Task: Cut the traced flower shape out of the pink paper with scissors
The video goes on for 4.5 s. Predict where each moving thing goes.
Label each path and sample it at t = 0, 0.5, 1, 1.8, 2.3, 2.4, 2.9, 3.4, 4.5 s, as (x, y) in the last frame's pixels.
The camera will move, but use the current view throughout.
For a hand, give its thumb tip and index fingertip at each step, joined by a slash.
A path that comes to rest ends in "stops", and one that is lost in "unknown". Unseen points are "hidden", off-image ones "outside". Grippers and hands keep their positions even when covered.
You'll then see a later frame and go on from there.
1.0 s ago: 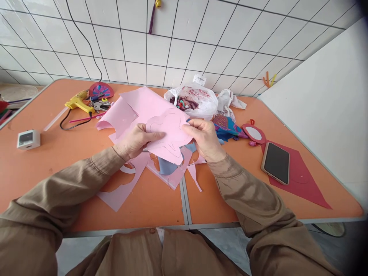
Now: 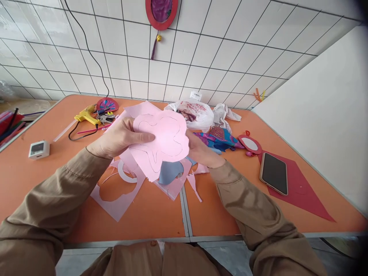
pink paper with traced flower: (160, 141) (152, 133) stops
black-handled scissors: hidden (190, 142) (188, 144) (185, 146) stops
left hand: (156, 138)/(154, 136) (146, 132)/(146, 131) (150, 132)/(148, 134) stops

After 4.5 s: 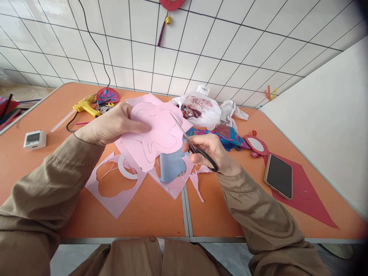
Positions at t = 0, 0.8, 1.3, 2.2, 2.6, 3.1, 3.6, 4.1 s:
left hand: (153, 129)/(154, 128) (154, 130)/(153, 128) (154, 130)/(152, 128) (159, 130)/(156, 128) (159, 128)/(156, 126) (161, 127)/(157, 126) (159, 129)/(157, 127) (159, 130)/(159, 127)
right hand: (189, 160)/(186, 155) (188, 159)/(187, 154) (188, 158)/(187, 153) (190, 155)/(188, 151) (190, 153)/(193, 151) (190, 151)/(195, 152) (192, 155)/(191, 151) (193, 154)/(190, 151)

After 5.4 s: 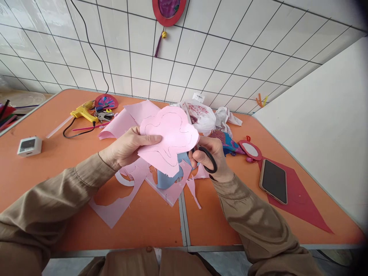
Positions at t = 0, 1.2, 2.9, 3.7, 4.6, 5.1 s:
pink paper with traced flower: (168, 138) (172, 143) (163, 131) (170, 144) (168, 144) (168, 147)
black-handled scissors: (198, 149) (199, 148) (171, 171) (171, 178) stops
left hand: (165, 138)/(166, 134) (169, 143)/(169, 142) (162, 131)/(159, 135) (169, 145)/(166, 147) (169, 145)/(166, 145) (162, 132)/(163, 140)
right hand: (191, 154)/(189, 155) (190, 152)/(190, 156) (167, 181)/(171, 168) (196, 130)/(182, 141) (175, 148)/(177, 150) (174, 151)/(179, 154)

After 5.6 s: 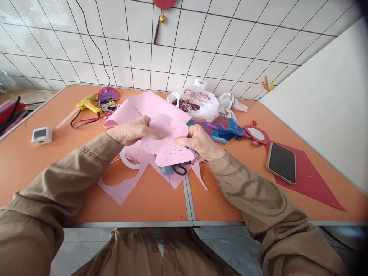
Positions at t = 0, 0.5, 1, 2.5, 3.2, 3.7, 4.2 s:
pink paper with traced flower: (167, 139) (171, 134) (170, 133) (169, 125) (169, 126) (169, 126) (168, 120)

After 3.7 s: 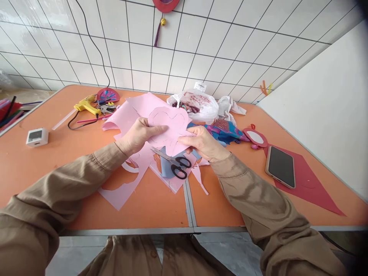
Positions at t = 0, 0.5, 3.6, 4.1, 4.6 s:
pink paper with traced flower: (170, 129) (168, 123) (170, 140) stops
left hand: (169, 127)/(169, 126) (166, 122)/(165, 123) (176, 140)/(172, 139) (175, 138)/(169, 142) (174, 139)/(170, 139)
right hand: (175, 141)/(182, 144) (177, 132)/(176, 135) (178, 141)/(180, 142) (178, 143)/(180, 144) (178, 141)/(178, 137)

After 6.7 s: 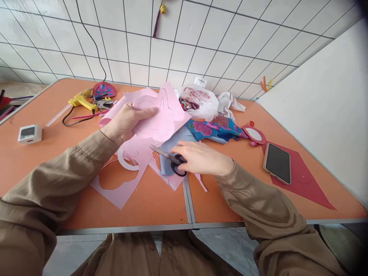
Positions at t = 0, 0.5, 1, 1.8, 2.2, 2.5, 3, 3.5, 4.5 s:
pink paper with traced flower: (160, 115) (157, 107) (147, 100) (155, 92) (159, 100) stops
black-handled scissors: (173, 159) (175, 159) (189, 117) (199, 99) (189, 104) (187, 105) stops
left hand: (161, 110)/(158, 106) (156, 100)/(152, 100) (145, 89)/(140, 92) (152, 84)/(148, 86) (157, 91)/(153, 94) stops
right hand: (181, 166)/(174, 160) (184, 164)/(172, 158) (189, 133)/(180, 124) (200, 109)/(186, 117) (185, 114)/(177, 120) (179, 117)/(178, 122) (179, 116)/(179, 123) (179, 117)/(178, 123) (176, 119)/(177, 124)

